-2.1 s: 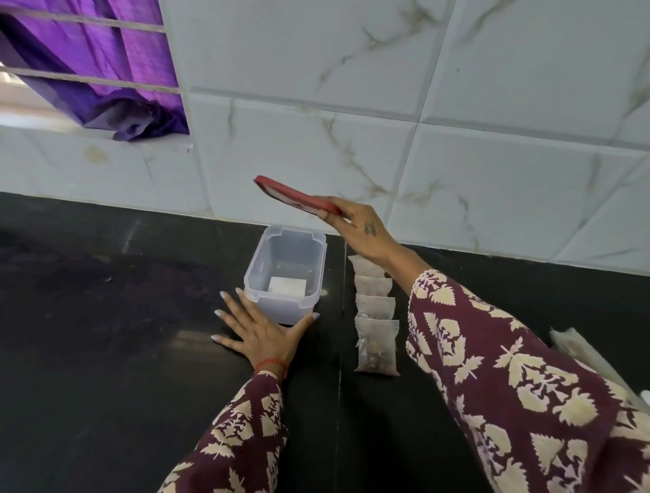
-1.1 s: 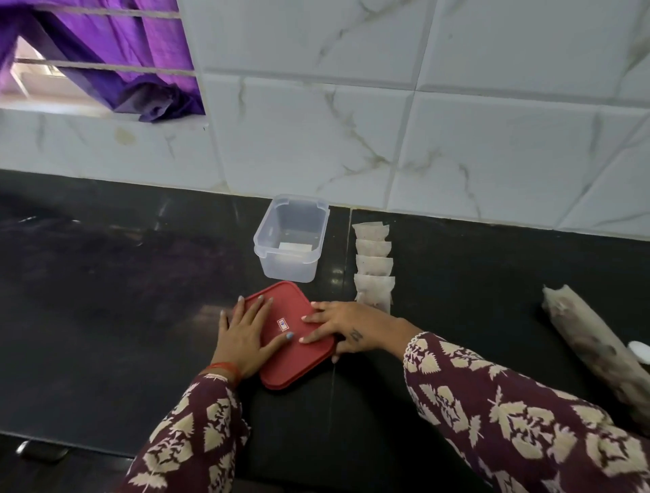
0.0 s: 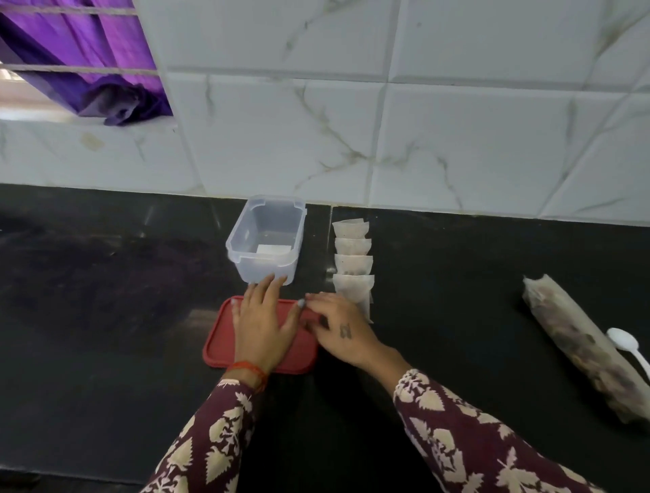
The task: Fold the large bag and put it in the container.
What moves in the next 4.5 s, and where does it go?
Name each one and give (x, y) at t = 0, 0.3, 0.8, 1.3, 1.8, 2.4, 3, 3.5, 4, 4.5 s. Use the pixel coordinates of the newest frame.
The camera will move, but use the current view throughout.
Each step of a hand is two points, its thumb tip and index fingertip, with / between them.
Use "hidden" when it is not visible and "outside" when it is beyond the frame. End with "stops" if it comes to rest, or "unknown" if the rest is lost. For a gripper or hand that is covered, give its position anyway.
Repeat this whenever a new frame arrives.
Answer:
large long filled translucent bag: (587, 348) (587, 348) (598, 347) (592, 343) (466, 276) (270, 213) (264, 214) (265, 215) (266, 213) (276, 217)
left hand: (304, 300)/(286, 276) (422, 285)/(408, 260) (570, 311)/(550, 316) (555, 291)/(566, 315) (419, 225)/(441, 246) (237, 160)/(269, 192) (268, 213)/(272, 193) (273, 222)/(271, 210) (275, 230)/(276, 224) (339, 247)/(337, 223)
right hand: (302, 321)/(294, 307) (453, 276)/(444, 259) (591, 330)/(582, 336) (572, 328)/(556, 319) (450, 263)/(439, 250) (268, 202)/(271, 196) (270, 231)/(269, 226) (252, 246)/(268, 257) (253, 235)/(260, 252) (365, 259)/(367, 239)

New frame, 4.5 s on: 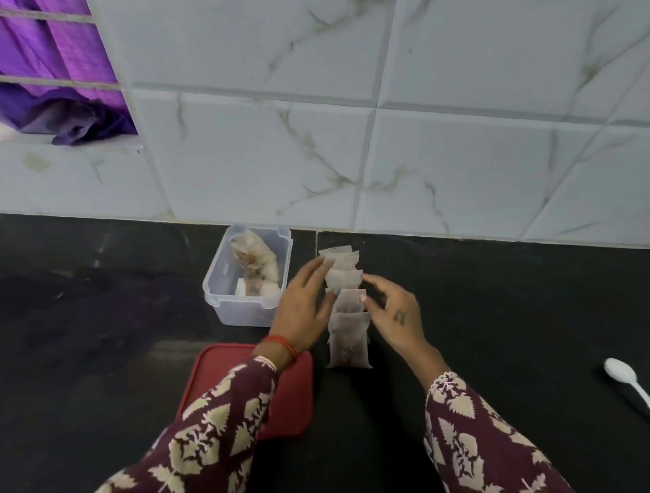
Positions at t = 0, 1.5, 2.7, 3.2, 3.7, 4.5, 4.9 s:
pair of small filled pouches: (349, 330) (344, 301) (257, 251) (266, 255) (265, 236) stops
pair of small filled pouches: (344, 272) (344, 272) (344, 272) (344, 272) (343, 286) (344, 284) (338, 269)
left hand: (334, 287)/(330, 258) (328, 283)/(326, 271) (263, 267)/(254, 236) (269, 259)/(265, 231) (326, 282)/(321, 262) (336, 272)/(324, 259) (326, 255)/(322, 239)
right hand: (362, 296)/(362, 274) (352, 286)/(349, 265) (264, 262)/(257, 240) (293, 244)/(282, 230) (361, 275)/(358, 267) (354, 269)/(353, 250) (348, 256)/(346, 236)

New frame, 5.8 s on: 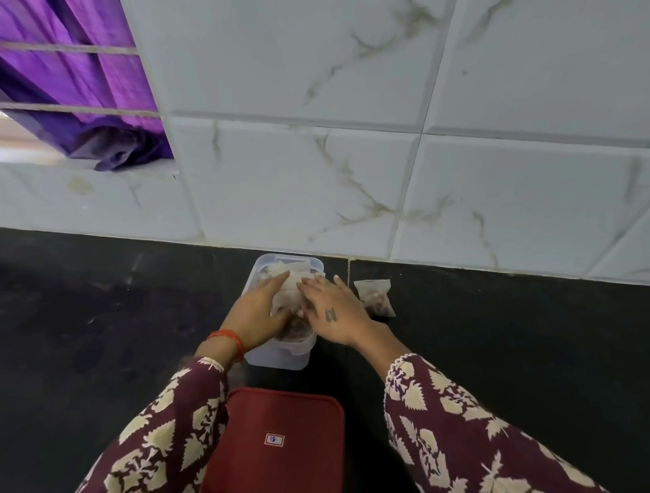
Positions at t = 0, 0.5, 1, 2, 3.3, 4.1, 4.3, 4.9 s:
red plastic lid: (276, 443) (276, 443) (276, 443) (276, 443) (276, 443) (275, 422) (287, 358) (288, 303)
pair of small filled pouches: (292, 308) (294, 310) (295, 322) (295, 322) hidden hidden hidden hidden
single small filled pouch: (375, 298) (375, 298) (379, 294) (303, 302) (268, 392) (268, 392) (268, 392) hidden
left hand: (291, 304)/(286, 268) (294, 314)/(290, 276) (369, 288)/(365, 257) (283, 298)/(282, 273) (258, 364)/(244, 323) (237, 403)/(208, 347) (255, 329)/(229, 286) (246, 234)/(237, 236)
right hand: (300, 306)/(297, 278) (299, 311)/(295, 278) (380, 284)/(383, 260) (308, 311)/(306, 282) (324, 371)/(333, 333) (317, 390)/(339, 348) (332, 327)/(351, 297) (338, 300)/(347, 288)

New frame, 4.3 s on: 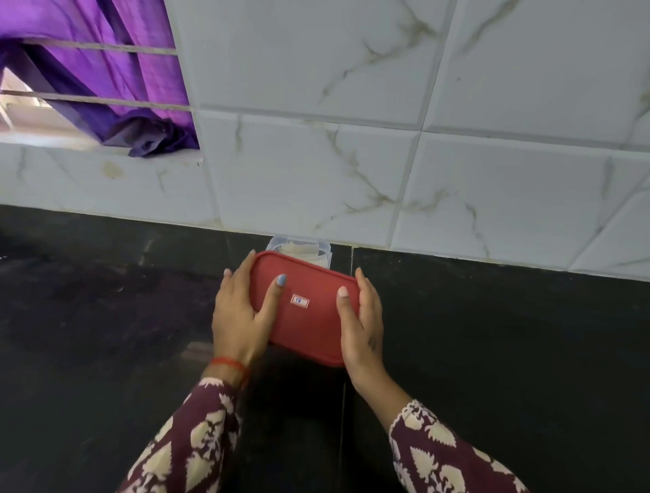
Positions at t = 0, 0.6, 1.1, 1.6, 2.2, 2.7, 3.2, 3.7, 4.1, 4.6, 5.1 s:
red plastic lid: (302, 308) (300, 280) (294, 268) (292, 272) (293, 274) (295, 280) (293, 275) (292, 272) (288, 260) stops
left hand: (278, 279)/(254, 250) (265, 213)/(255, 217) (266, 227)/(280, 241) (267, 232)/(289, 250) (278, 248)/(264, 239) (300, 245)/(287, 226) (285, 258)/(273, 234) (293, 265)/(278, 246) (382, 284)/(358, 249) (649, 394)/(603, 355) outside
right hand: (340, 285)/(356, 265) (344, 271)/(352, 263) (311, 265)/(328, 250) (301, 272)/(323, 254) (299, 279)/(321, 257) (313, 249)/(326, 232) (298, 264)/(327, 241) (296, 277)/(314, 251) (398, 290)/(416, 253) (647, 401)/outside outside

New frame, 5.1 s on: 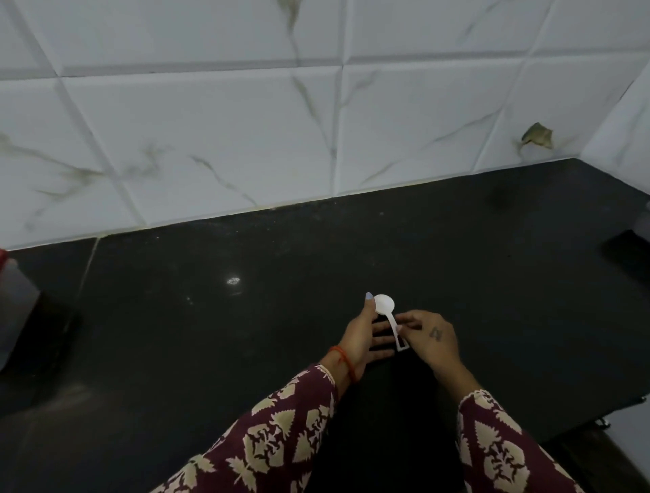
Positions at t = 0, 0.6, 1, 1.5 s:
white plastic spoon: (391, 319) (227, 307) (96, 300) (81, 307)
left hand: (372, 291)/(392, 311) (198, 284)/(236, 301) (51, 271)/(92, 290) (39, 273)/(82, 302)
right hand: (400, 326)/(393, 317) (232, 320)/(227, 313) (104, 313)/(104, 304) (91, 315)/(88, 312)

